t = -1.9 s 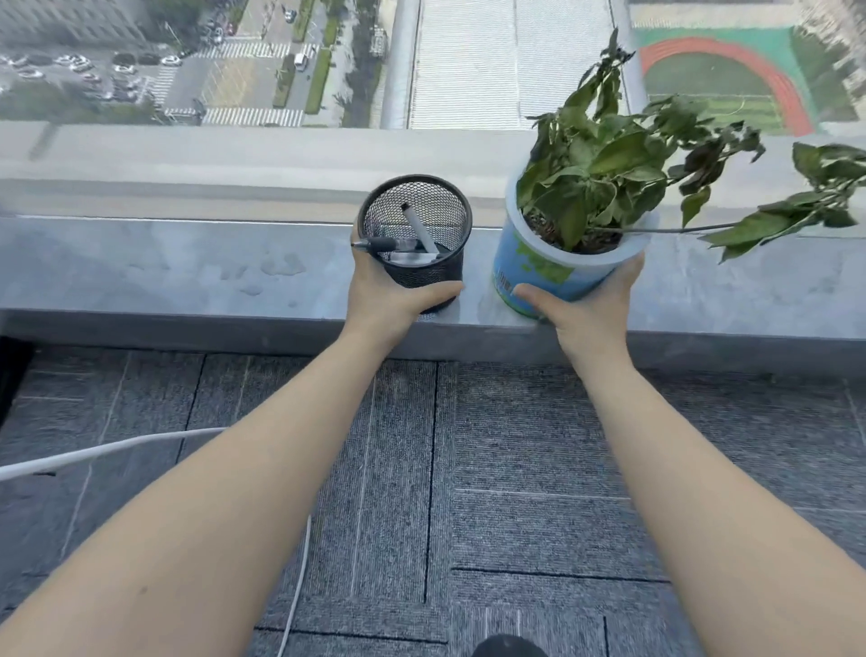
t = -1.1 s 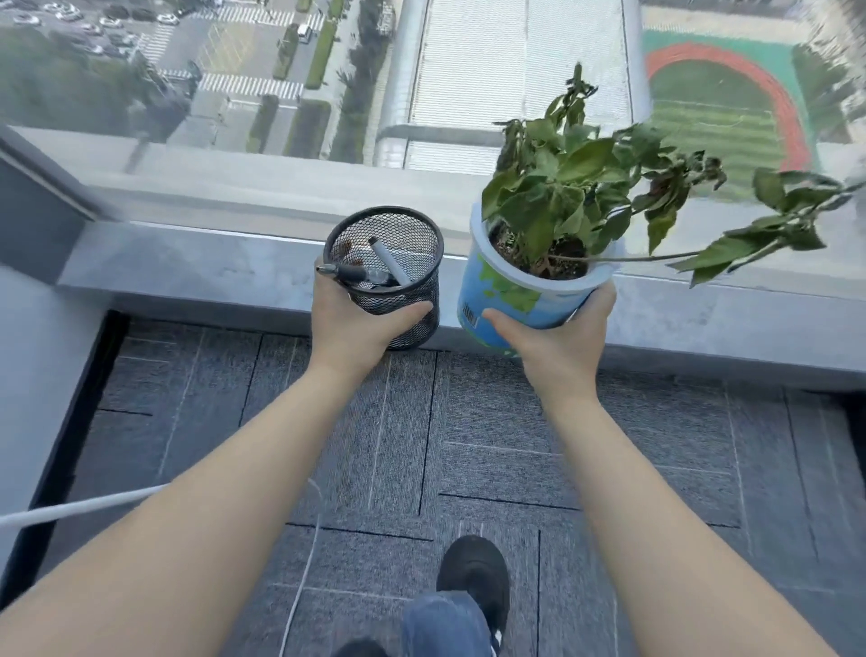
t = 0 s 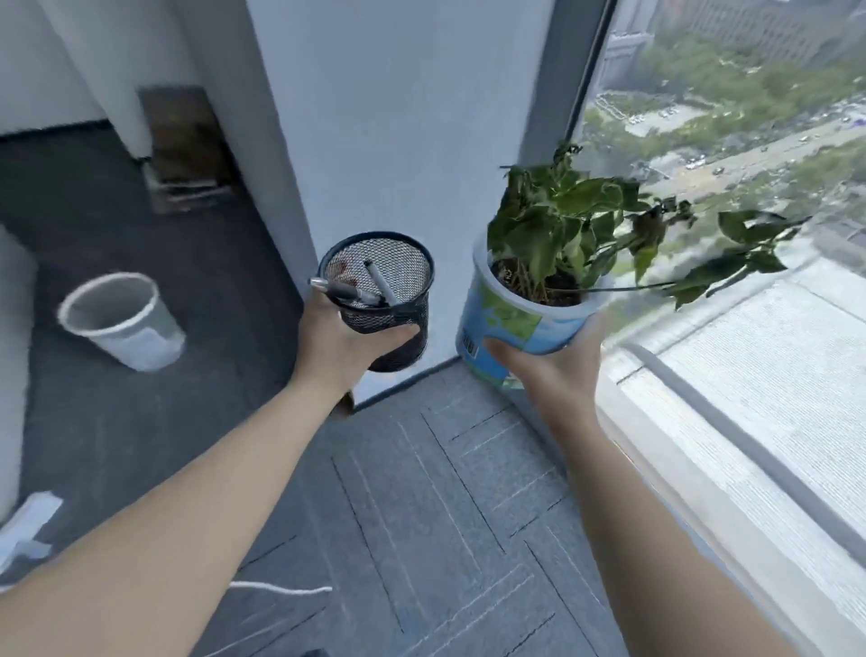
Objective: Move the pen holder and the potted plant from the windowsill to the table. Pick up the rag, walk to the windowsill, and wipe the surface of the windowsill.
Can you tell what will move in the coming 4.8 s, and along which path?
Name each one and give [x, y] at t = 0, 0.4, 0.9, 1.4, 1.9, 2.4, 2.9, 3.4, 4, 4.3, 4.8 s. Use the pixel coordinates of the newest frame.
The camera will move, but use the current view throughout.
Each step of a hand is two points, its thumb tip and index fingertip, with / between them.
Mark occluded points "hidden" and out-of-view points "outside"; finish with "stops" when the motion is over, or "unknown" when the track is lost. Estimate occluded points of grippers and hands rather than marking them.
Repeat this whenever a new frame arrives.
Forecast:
black mesh pen holder: [379, 298] outside outside outside outside outside outside outside outside outside hidden
leafy plant in blue pot: [539, 287] [26, 262] outside outside outside outside outside outside outside outside hidden
left hand: [421, 332]/[374, 305] outside outside outside outside outside outside outside outside outside outside
right hand: [483, 343]/[553, 303] outside/[104, 265] outside outside outside outside outside outside outside outside outside

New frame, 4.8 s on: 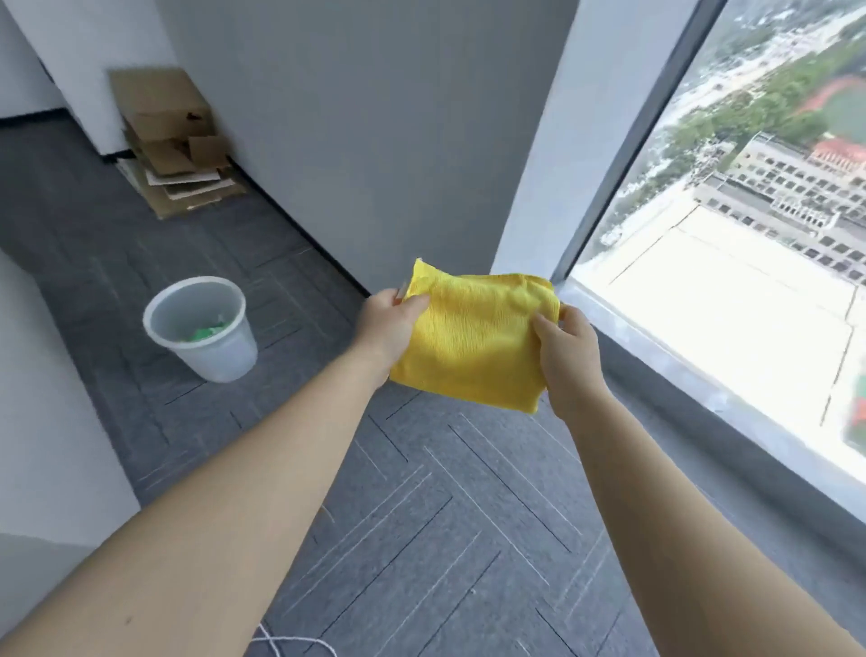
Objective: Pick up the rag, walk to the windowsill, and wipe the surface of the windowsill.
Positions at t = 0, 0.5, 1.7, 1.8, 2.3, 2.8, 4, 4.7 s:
yellow rag: [474, 337] [694, 341] [644, 286] [632, 295] [608, 320] [607, 322] [580, 303] [569, 295]
left hand: [429, 295]/[425, 306] [661, 296]/[663, 299] [631, 276]/[633, 273] [619, 284]/[622, 282] [596, 309]/[593, 301] [569, 305]/[567, 298] [547, 302]/[552, 293] [546, 301]/[548, 291]
right hand: [537, 313]/[532, 311] [758, 341]/[756, 336] [661, 294]/[664, 287] [647, 302]/[651, 295] [624, 326]/[630, 321] [589, 317]/[598, 309] [567, 303]/[566, 294] [555, 294]/[555, 285]

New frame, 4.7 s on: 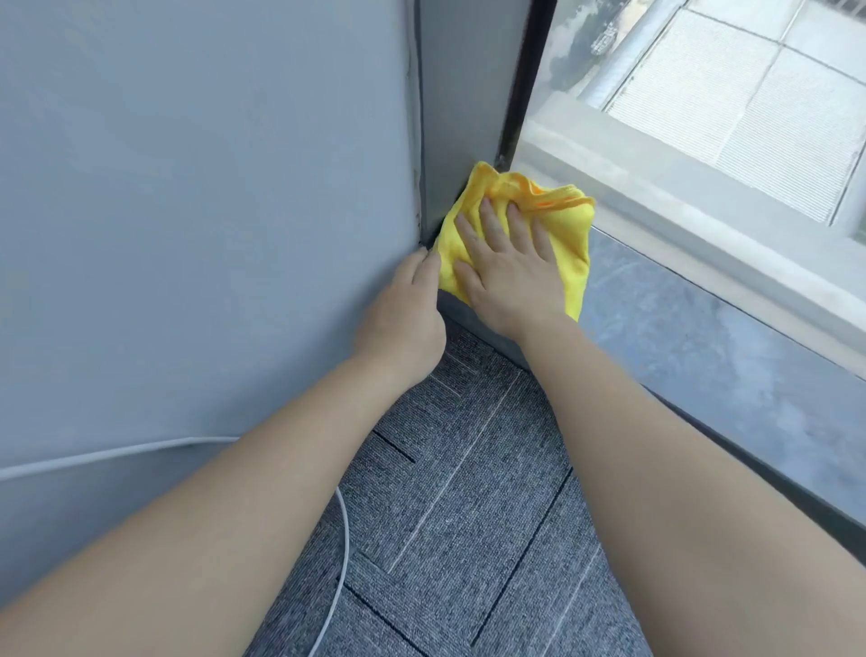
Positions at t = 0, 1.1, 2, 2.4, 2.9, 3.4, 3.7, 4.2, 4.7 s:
yellow rag: [518, 244] [553, 266] [638, 325] [729, 385] [645, 355] [856, 448] [732, 386] outside outside
left hand: [421, 300]/[431, 246] [463, 274]/[464, 229] [525, 305]/[525, 262] [542, 293]/[539, 252] [569, 317]/[554, 271] [650, 352]/[650, 304] [656, 341]/[633, 288] [719, 411]/[721, 360] [811, 512]/[760, 430]
right hand: [458, 256]/[458, 207] [496, 268]/[497, 220] [579, 317]/[596, 269] [670, 381]/[678, 335] [597, 359]/[593, 309] [782, 397]/[849, 388] [669, 380]/[676, 325] [863, 468]/outside [827, 487]/[831, 423]

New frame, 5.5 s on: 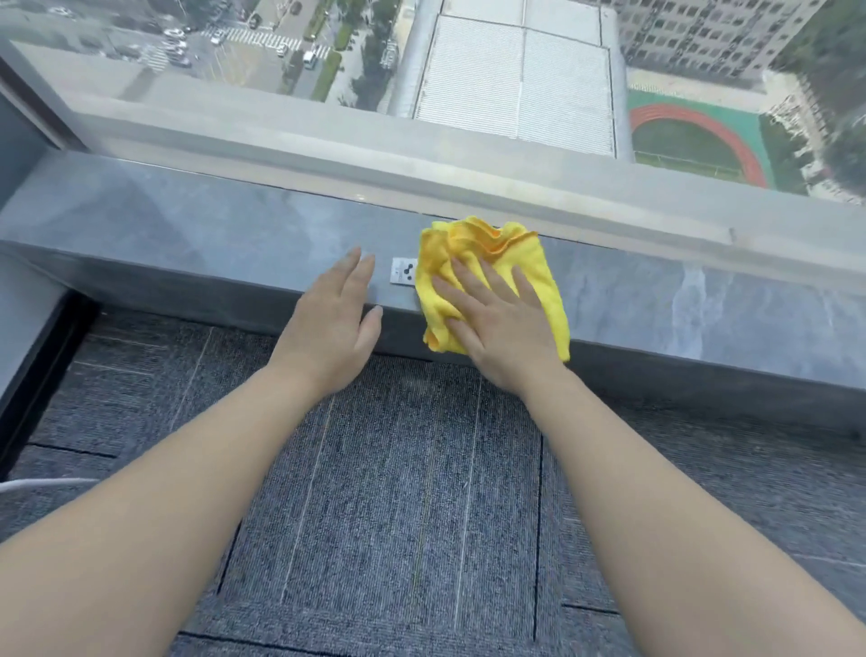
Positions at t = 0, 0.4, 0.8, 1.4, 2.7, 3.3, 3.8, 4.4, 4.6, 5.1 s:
yellow rag: [490, 287] [562, 279] [531, 295] [703, 311] [675, 320] [675, 303] [792, 328] [777, 325] [800, 333] outside
left hand: [380, 305]/[366, 256] [379, 311]/[368, 264] [446, 315]/[430, 266] [528, 326]/[502, 281] [616, 333]/[582, 289] [592, 310]/[571, 281] [706, 321]/[656, 281] [758, 373]/[680, 326] [786, 367]/[704, 320] [833, 362]/[777, 317]
right hand: [447, 310]/[430, 267] [502, 266]/[529, 234] [487, 311]/[469, 270] [642, 289]/[675, 263] [632, 333]/[619, 286] [614, 293]/[629, 256] [749, 324]/[753, 285] [743, 310]/[754, 272] [771, 343]/[750, 299] outside

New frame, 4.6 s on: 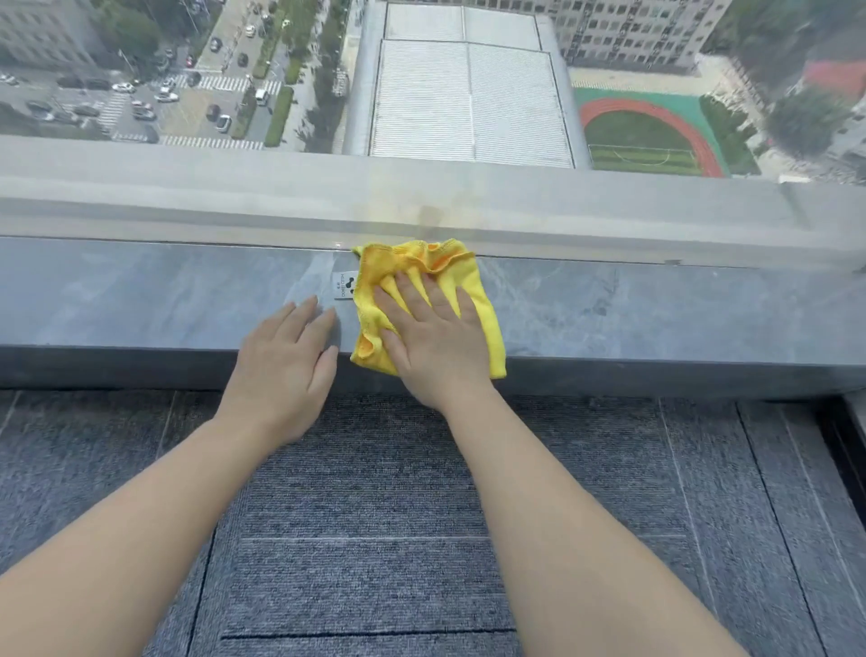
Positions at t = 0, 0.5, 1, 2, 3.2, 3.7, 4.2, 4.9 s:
yellow rag: [426, 306] [624, 313] [524, 306] [635, 313] [845, 323] [857, 323] [861, 310] outside
left hand: [336, 346]/[328, 306] [432, 332]/[420, 292] [423, 313]/[403, 277] [577, 335]/[533, 294] [756, 329]/[707, 290] [768, 321]/[704, 289] [784, 334]/[718, 294] outside/[831, 327]
right hand: [383, 320]/[376, 277] [578, 312]/[602, 276] [474, 310]/[475, 266] [588, 307]/[602, 267] [801, 310]/[832, 289] [818, 321]/[839, 288] [827, 300]/[837, 270] outside

